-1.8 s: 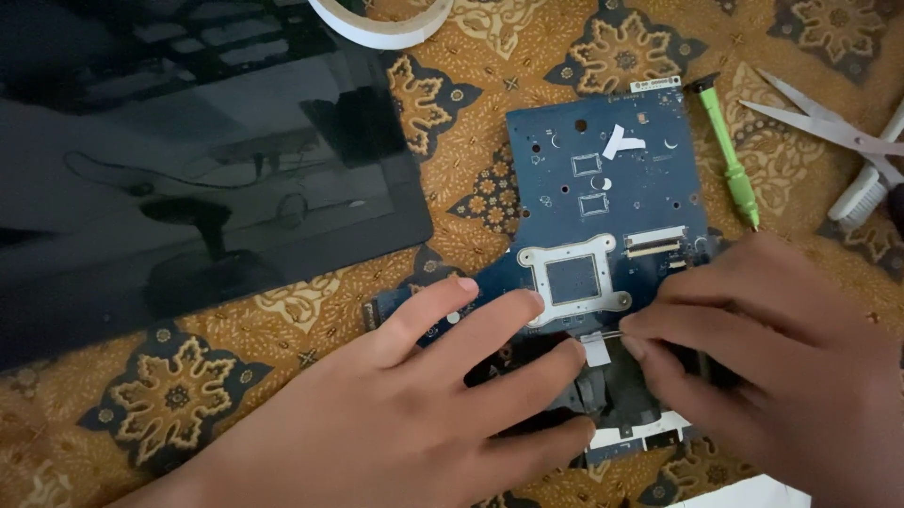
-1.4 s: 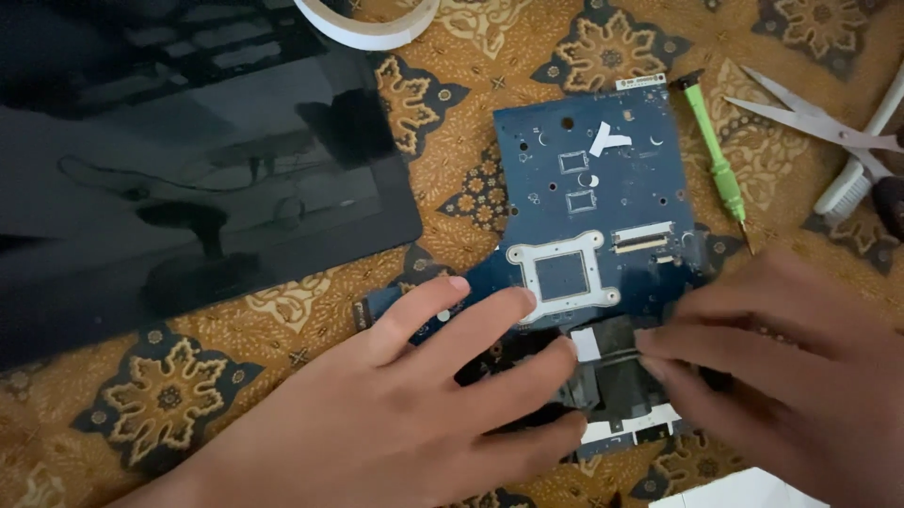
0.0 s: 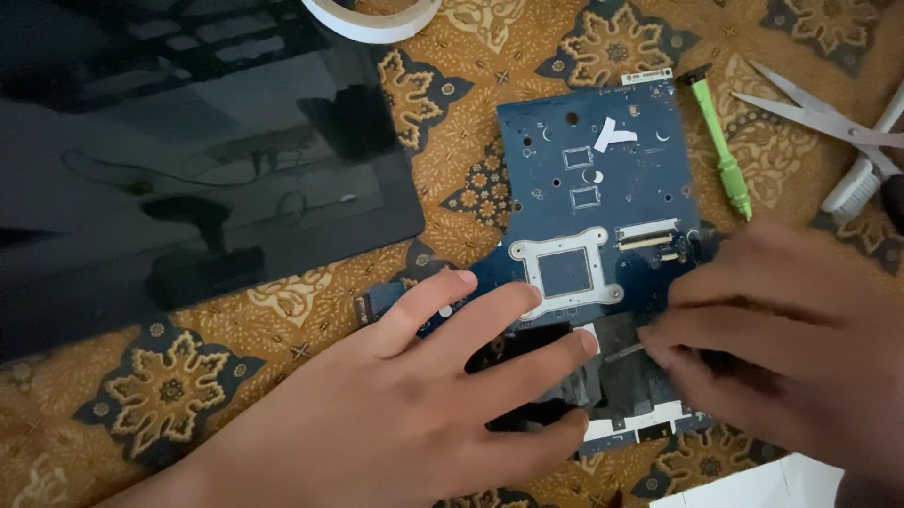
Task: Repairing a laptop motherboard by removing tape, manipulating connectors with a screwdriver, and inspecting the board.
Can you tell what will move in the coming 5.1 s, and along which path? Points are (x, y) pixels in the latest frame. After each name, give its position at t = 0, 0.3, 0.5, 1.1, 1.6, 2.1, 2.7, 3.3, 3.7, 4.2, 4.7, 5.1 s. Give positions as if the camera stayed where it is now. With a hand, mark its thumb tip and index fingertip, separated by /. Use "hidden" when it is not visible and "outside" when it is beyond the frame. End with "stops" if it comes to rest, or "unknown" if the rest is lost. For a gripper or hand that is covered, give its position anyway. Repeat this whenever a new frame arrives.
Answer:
left hand: outside/(578, 426) outside/(578, 426) (529, 506)/(575, 425) (532, 496)/(576, 421) outside/(585, 427) (529, 498)/(586, 422) (526, 487)/(586, 422) (530, 485)/(586, 422) (519, 484)/(583, 425) (527, 496)/(583, 424) stops
right hand: (672, 369)/(642, 329) (676, 368)/(640, 327) (669, 364)/(635, 323) (668, 353)/(626, 316) (662, 350)/(626, 310) (661, 355)/(628, 311) (689, 370)/(640, 330) (681, 372)/(634, 328) (685, 373)/(637, 332) (696, 395)/(644, 340) stops

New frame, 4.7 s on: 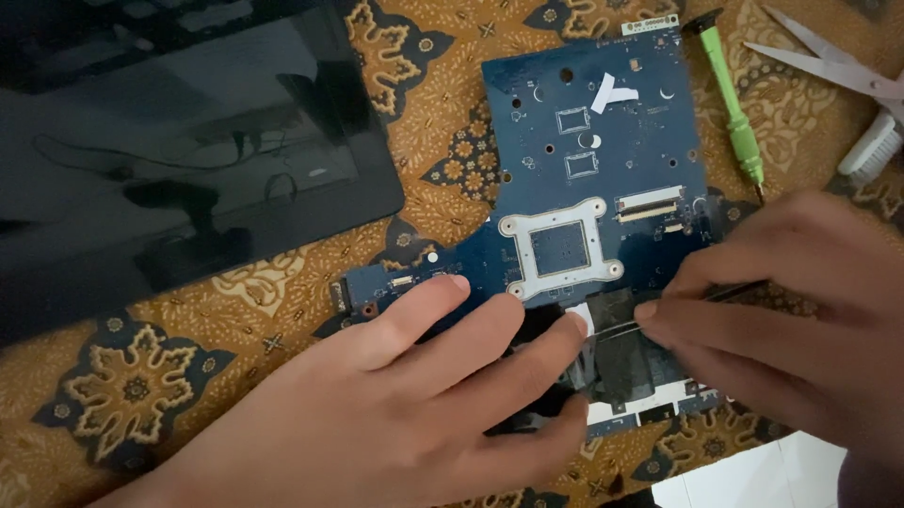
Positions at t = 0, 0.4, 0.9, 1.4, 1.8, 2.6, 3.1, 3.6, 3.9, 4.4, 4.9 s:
metal tweezers: (629, 326) (631, 325) (634, 325) (633, 325) (644, 323) (628, 307) stops
right hand: (703, 372)/(644, 318) (701, 369)/(645, 315) (703, 376)/(648, 320) (704, 377)/(644, 314) (686, 361)/(648, 307) (679, 333)/(639, 294) (716, 332)/(650, 287) (718, 329)/(667, 276) (717, 327)/(668, 277) (724, 328)/(668, 272) (724, 308)/(685, 270)

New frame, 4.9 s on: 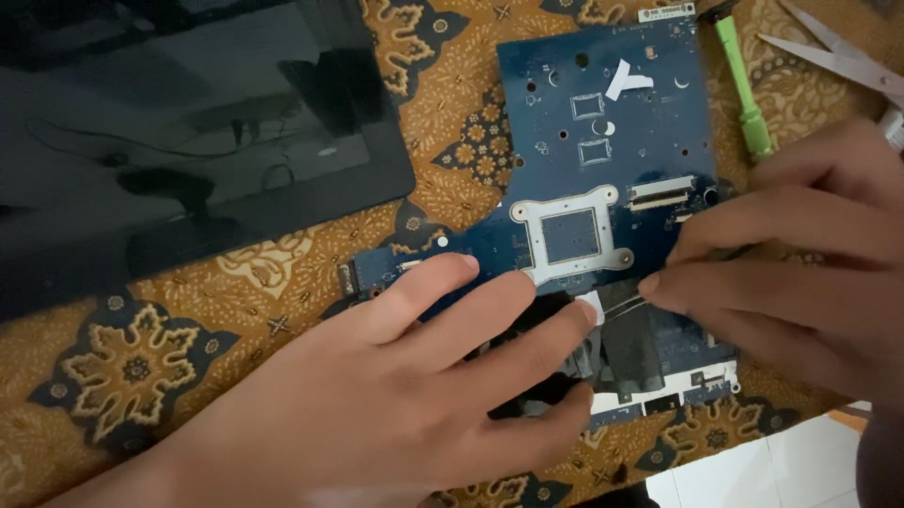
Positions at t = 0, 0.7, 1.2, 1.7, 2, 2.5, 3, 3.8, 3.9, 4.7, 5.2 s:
left hand: (525, 472)/(585, 397) (534, 471)/(585, 397) (532, 470)/(583, 398) (542, 476)/(583, 388) (532, 483)/(589, 395) (536, 481)/(594, 403) (536, 503)/(599, 399) outside/(599, 399) (537, 506)/(597, 397) (507, 457)/(577, 402) (506, 459)/(576, 402)
right hand: (731, 300)/(694, 261) (728, 322)/(689, 256) (738, 323)/(693, 256) (682, 311)/(634, 276) (687, 311)/(636, 272) (708, 311)/(675, 267) (748, 302)/(692, 261) (716, 328)/(695, 268) (719, 328)/(711, 266) (700, 320)/(648, 279) (742, 314)/(714, 252)

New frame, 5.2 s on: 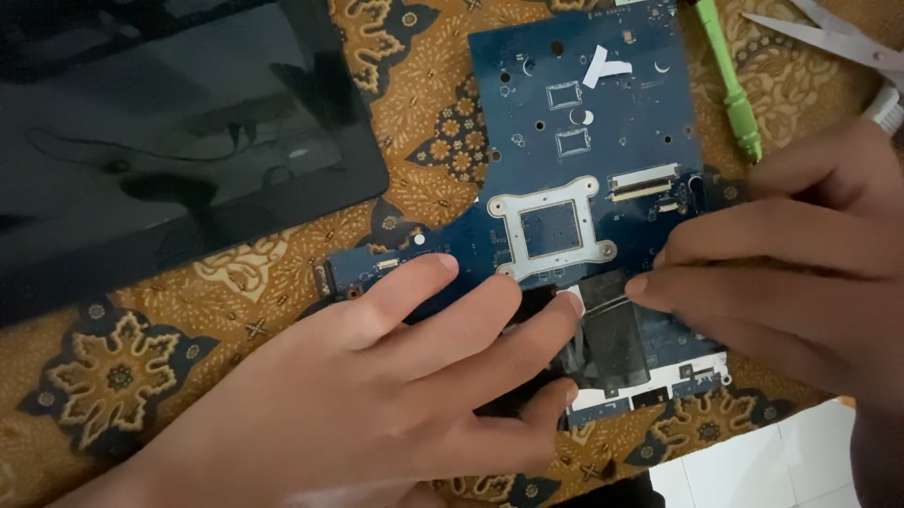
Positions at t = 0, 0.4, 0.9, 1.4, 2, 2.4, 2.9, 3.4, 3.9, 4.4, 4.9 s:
small white square of tape backing: (572, 295) (572, 296) (568, 297) (578, 299) (573, 298) (570, 297) (566, 296) (541, 222) (570, 131) (596, 52) (607, 25)
left hand: (489, 457)/(556, 398) (493, 444)/(556, 395) (497, 475)/(558, 396) (576, 382)/(601, 322) (586, 277)/(565, 360) (581, 277)/(612, 374) (551, 303)/(535, 318) (531, 249)/(518, 278) outside outside (530, 145)/(534, 193)
right hand: (730, 304)/(696, 241) (724, 331)/(694, 244) (711, 332)/(684, 249) (697, 314)/(643, 283) (686, 321)/(657, 295) (692, 330)/(670, 307) (676, 328)/(644, 293) (672, 327)/(645, 295) (643, 403)/(617, 302) (630, 396)/(612, 296) (662, 453)/(623, 298)

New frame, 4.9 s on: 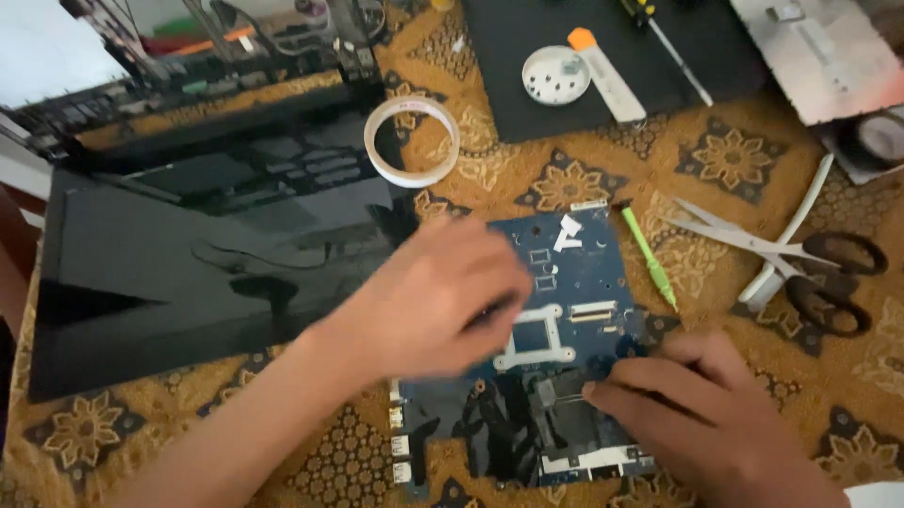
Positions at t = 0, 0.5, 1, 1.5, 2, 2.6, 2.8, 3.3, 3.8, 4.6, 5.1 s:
metal tweezers: (575, 398) (653, 380) (760, 462) outside outside outside (725, 468) (735, 356) (744, 253) stops
green screwdriver: (648, 255) (648, 255) (648, 255) (648, 255) (648, 255) (648, 255) (648, 255) (642, 233) (699, 346) (693, 374) (684, 394)
black plastic insulating film: (568, 416) (576, 407) (618, 419) (624, 428) (622, 434) (627, 425) (634, 423) (633, 421) (628, 412) stops
left hand: (510, 292)/(513, 317) (503, 420)/(509, 416) outside/(601, 424) (588, 493)/(621, 410) (597, 494)/(642, 400) (593, 493)/(618, 414) outside/(630, 409) outside/(626, 427) (582, 494)/(626, 423) stops
right hand: (602, 507)/(582, 393) (674, 405)/(666, 367) (698, 451)/(703, 395) (648, 472)/(649, 435) (666, 467)/(656, 426) (715, 457)/(662, 406) (745, 340)/(748, 309) (642, 259)/(649, 235) (733, 352)/(677, 336) (709, 387)/(669, 367) (728, 391)/(672, 376)

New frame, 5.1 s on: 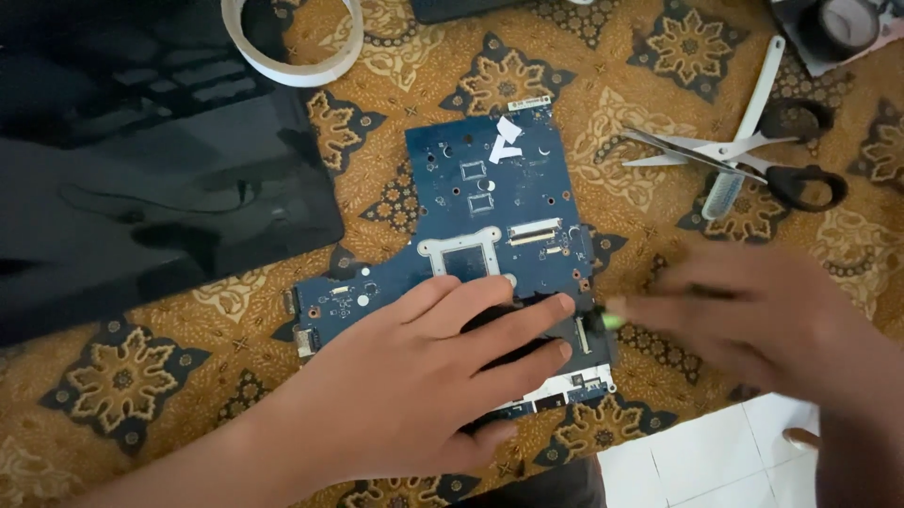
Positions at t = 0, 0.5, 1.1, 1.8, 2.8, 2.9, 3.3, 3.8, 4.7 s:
green screwdriver: (627, 316) (621, 300) (626, 368) (620, 382) (619, 302) (613, 313) (623, 297) (690, 282) (710, 288)
left hand: (517, 438)/(565, 355) (516, 439)/(564, 356) (512, 432)/(549, 365) (512, 433)/(545, 366) (514, 426)/(542, 366) (518, 431)/(543, 368) (523, 427)/(558, 361) (572, 422)/(569, 320) (571, 363)/(609, 312)
right hand: (671, 309)/(616, 299) (669, 301)/(613, 283) (655, 394)/(630, 384) (644, 411)/(625, 389) (654, 338)/(632, 301) (654, 339)/(628, 313) (661, 318)/(631, 297) (703, 299)/(691, 276) (709, 310)/(700, 268)

